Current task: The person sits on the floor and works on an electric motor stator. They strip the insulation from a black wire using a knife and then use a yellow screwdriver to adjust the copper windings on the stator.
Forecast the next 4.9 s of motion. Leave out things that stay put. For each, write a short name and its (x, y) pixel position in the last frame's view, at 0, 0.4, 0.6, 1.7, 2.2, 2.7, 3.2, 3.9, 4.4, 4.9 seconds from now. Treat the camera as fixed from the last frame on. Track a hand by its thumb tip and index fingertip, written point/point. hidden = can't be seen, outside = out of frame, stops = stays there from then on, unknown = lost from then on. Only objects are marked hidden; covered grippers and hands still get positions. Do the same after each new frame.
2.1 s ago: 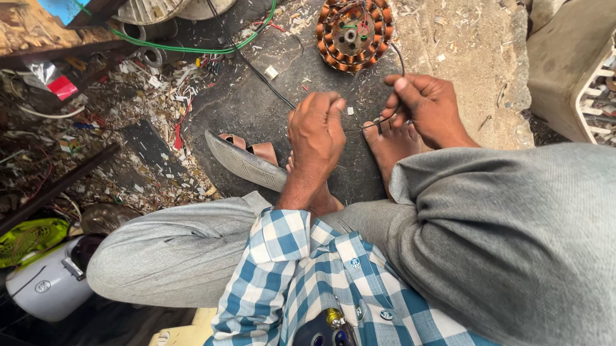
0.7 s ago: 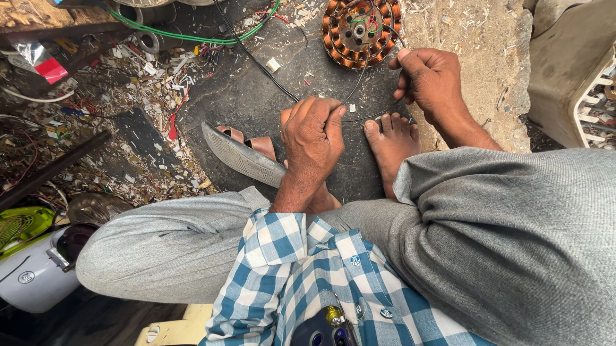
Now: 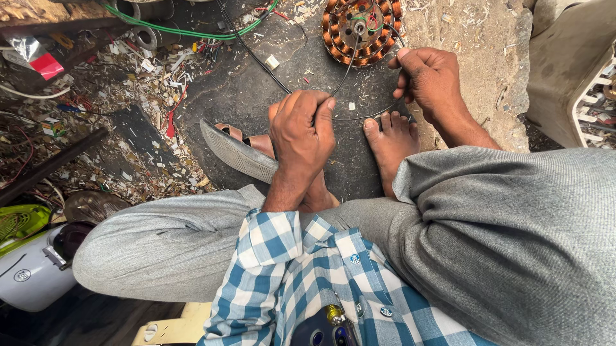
black two-lead wire: (290, 93) (293, 96) (293, 96) (295, 99) (297, 101) stops
left hand: (330, 100)/(328, 103) (333, 107)/(330, 107) (335, 106)/(334, 108) (334, 110)/(333, 110) (335, 115)/(332, 117) (335, 115)/(331, 116) (333, 114)/(330, 116) stops
right hand: (402, 53)/(393, 68) (402, 53)/(393, 68) (402, 54)/(393, 69) (406, 54)/(397, 70) (405, 57)/(397, 71) (407, 56)/(398, 71) (403, 75)/(396, 85) (396, 63)/(389, 77) (398, 64)/(390, 78) (398, 69)/(392, 83)

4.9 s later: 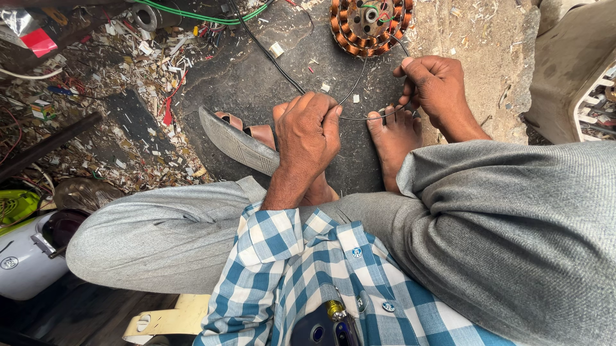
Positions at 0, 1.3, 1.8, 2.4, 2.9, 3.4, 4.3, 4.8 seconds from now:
black two-lead wire: (303, 93) (300, 89) (298, 90) (301, 91) (304, 92) (305, 94) (309, 118) (332, 111)
left hand: (337, 108)/(335, 111) (345, 102)/(341, 103) (345, 104)/(341, 103) (342, 105)/(339, 106) (342, 107)/(338, 106) (345, 111)/(343, 113) (394, 112)/(384, 112) (338, 34)/(337, 23)
right hand: (407, 62)/(399, 76) (409, 54)/(400, 68) (407, 52)/(400, 68) (407, 54)/(400, 68) (414, 47)/(404, 62) (413, 46)/(405, 62) (410, 89)/(396, 97) (433, 85)/(418, 93)

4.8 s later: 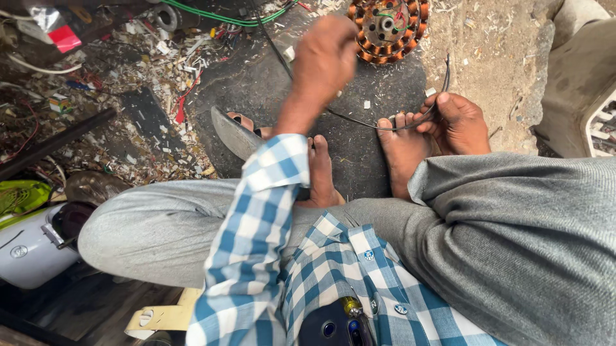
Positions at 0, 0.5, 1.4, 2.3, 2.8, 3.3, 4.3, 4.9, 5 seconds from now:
motor stator with copper windings: (387, 25) (383, 30) (390, 26) (389, 15) (385, 6) (398, 9) (394, 13) (385, 32) (385, 32)
black two-lead wire: (342, 115) (325, 108) (333, 106) (294, 85) (281, 88) (288, 73) (290, 78) (280, 93) (302, 119)
left hand: (353, 40)/(353, 29) (402, 66)/(396, 38) (432, 109)/(419, 81) (341, 49)/(347, 59) (359, 31)/(347, 46) (383, 2)/outside (375, 4)/outside (342, 53)/(334, 76) (381, 103)/(376, 108)
right hand: (443, 94)/(429, 101) (441, 92)/(426, 99) (450, 81)/(436, 85) (388, 31)/(397, 14) (394, 28)/(393, 19) (447, 24)/(453, 17) (487, 63)/(486, 60) (446, 48)/(454, 29) (430, 100)/(426, 83)

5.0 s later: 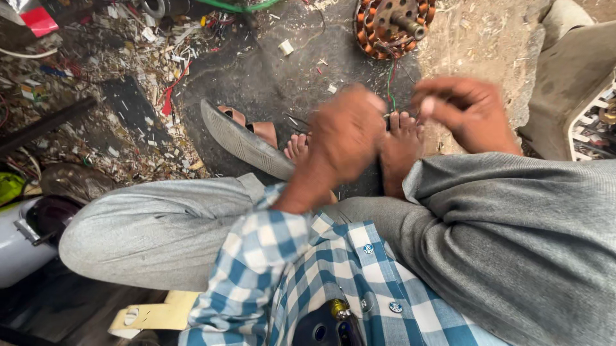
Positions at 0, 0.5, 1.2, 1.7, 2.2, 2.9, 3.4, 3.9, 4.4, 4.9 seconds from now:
black two-lead wire: (300, 122) (314, 119) (319, 113) (319, 110) (319, 106) (315, 105) (318, 107) (320, 106) (320, 106) (315, 100)
left hand: (379, 109)/(374, 114) (409, 138)/(406, 127) (343, 132)/(346, 128) (345, 129)/(347, 125) (343, 127)/(343, 122) (340, 130)/(342, 125) (343, 128)/(343, 123) (342, 126)/(341, 121) (341, 127)/(342, 123) (346, 110)/(347, 107)
right hand: (425, 108)/(422, 91) (424, 129)/(418, 127) (438, 133)/(433, 129) (433, 130)/(429, 127) (431, 129)/(429, 127) stops

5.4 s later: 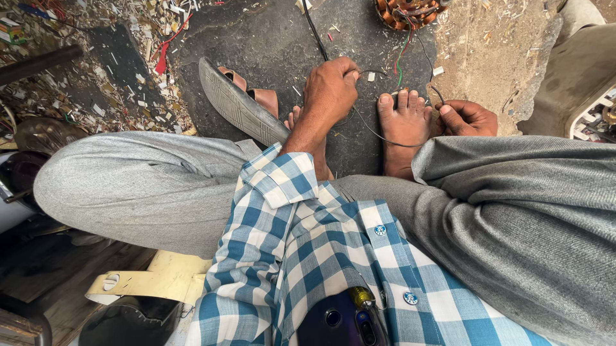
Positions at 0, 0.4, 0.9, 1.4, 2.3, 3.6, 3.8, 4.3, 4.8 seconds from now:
black two-lead wire: (326, 58) (328, 58) (329, 54) (330, 53) (332, 54) (331, 55) (340, 80) (336, 77) (360, 87)
left hand: (357, 74)/(357, 72) (358, 74)/(359, 72) (356, 72)/(356, 72) (355, 73)/(356, 72) (354, 74)/(354, 73) (351, 73)/(350, 73) (376, 108)/(378, 98) (464, 91)/(458, 88) (341, 15)/outside
right hand: (445, 109)/(441, 108) (444, 108)/(440, 107) (419, 117)/(413, 112) (422, 110)/(415, 107) (418, 110)/(413, 109) (451, 113)/(445, 113) (469, 115)/(459, 113) (479, 79)/(467, 81) (474, 100)/(460, 102)

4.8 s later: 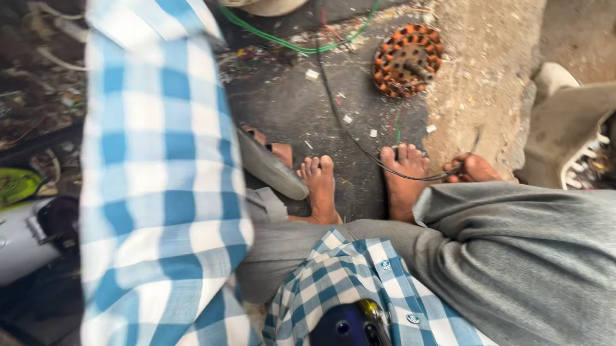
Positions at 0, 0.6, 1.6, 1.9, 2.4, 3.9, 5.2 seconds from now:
motor stator with copper windings: (407, 61) (407, 61) (414, 175) (337, 189) (315, 215) (334, 213) (359, 229)
black two-lead wire: (361, 149) (372, 154) (299, 143) stops
left hand: (344, 93)/(329, 69) (357, 119)/(360, 51) (380, 135)/(436, 119) (275, 213)/(362, 183) (256, 214)/(318, 194) (286, 194)/(348, 208) (291, 190)/(263, 188)
right hand: (464, 156)/(452, 158) (465, 152)/(458, 153) (507, 247)/(533, 219) (368, 305)/(387, 271) (321, 303)/(329, 286) (338, 272)/(330, 261) (442, 257)/(347, 207)

